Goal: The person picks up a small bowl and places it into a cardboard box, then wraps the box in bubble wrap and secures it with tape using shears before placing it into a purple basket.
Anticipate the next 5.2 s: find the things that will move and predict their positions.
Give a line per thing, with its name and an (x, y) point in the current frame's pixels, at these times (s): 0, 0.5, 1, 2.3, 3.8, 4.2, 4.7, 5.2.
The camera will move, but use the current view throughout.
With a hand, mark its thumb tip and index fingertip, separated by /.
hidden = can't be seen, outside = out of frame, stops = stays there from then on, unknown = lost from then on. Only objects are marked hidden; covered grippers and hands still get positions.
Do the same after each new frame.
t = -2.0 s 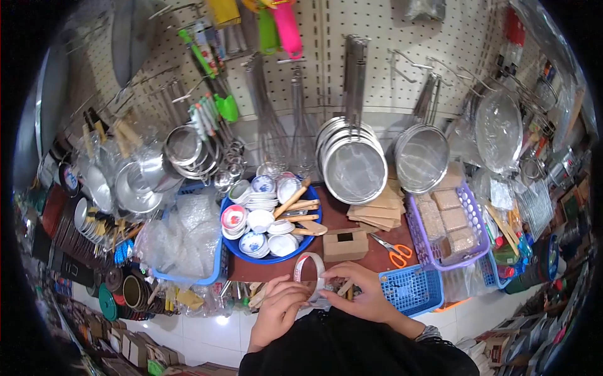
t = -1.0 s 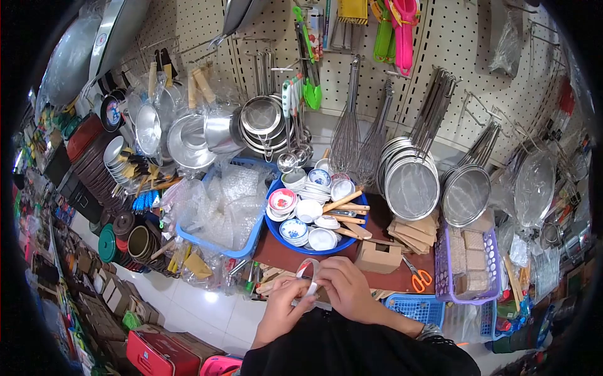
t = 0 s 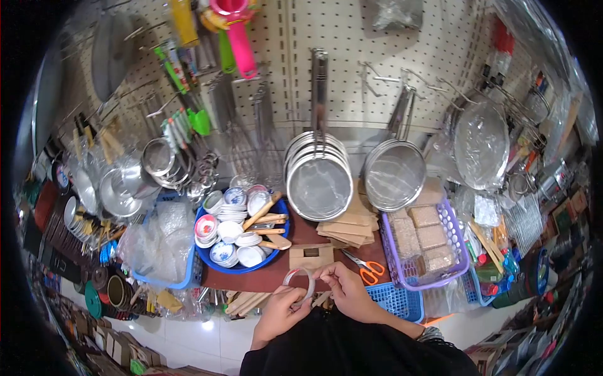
clear tape roll: (299, 286) (336, 280) (345, 278) (338, 278) (317, 274) stops
orange-handled shears: (365, 267) (365, 267) (365, 267) (365, 267) (357, 285) (357, 284) (354, 283) (355, 279)
left hand: (312, 302)/(306, 298) (345, 288)/(350, 266) (351, 282)/(360, 263) (341, 265)/(347, 263) (316, 259)/(320, 259) stops
right hand: (325, 277)/(325, 277) (357, 267)/(356, 266) (366, 260)/(363, 262) (356, 254)/(352, 257) (359, 301)/(367, 282) (360, 297)/(367, 279) (360, 290)/(364, 278) (360, 287)/(367, 277)

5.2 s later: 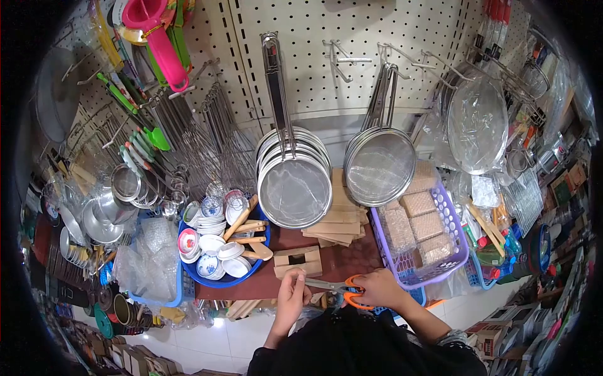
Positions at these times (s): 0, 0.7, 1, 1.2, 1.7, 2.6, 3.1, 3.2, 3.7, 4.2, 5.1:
clear tape roll: (301, 287) (307, 281) (306, 281) (307, 281) (318, 283) (358, 255) (349, 254) stops
orange-handled shears: (343, 289) (345, 282) (345, 283) (346, 284) (353, 280) (357, 263) stops
strip of clear tape: hidden hidden hidden hidden hidden hidden (347, 258) (335, 260) (298, 272) (291, 255) (296, 266)
left hand: (302, 276)/(306, 274) (312, 271)/(315, 269) (311, 270)/(314, 268) (313, 271)/(316, 268) (308, 270)/(316, 264) (374, 254)/(358, 243) (344, 260)/(343, 240) (337, 265)/(333, 240) (292, 280)/(287, 265) (273, 274)/(267, 266) (292, 279)/(280, 265)
right hand: (348, 297)/(356, 285) (349, 294)/(355, 277) (350, 293)/(355, 281) (350, 292)/(359, 283) (352, 287)/(362, 284) (364, 265)/(369, 255) (356, 262)/(351, 262) (348, 265)/(341, 262) (307, 275)/(305, 273) (318, 241)/(311, 245) (307, 260)/(301, 263)

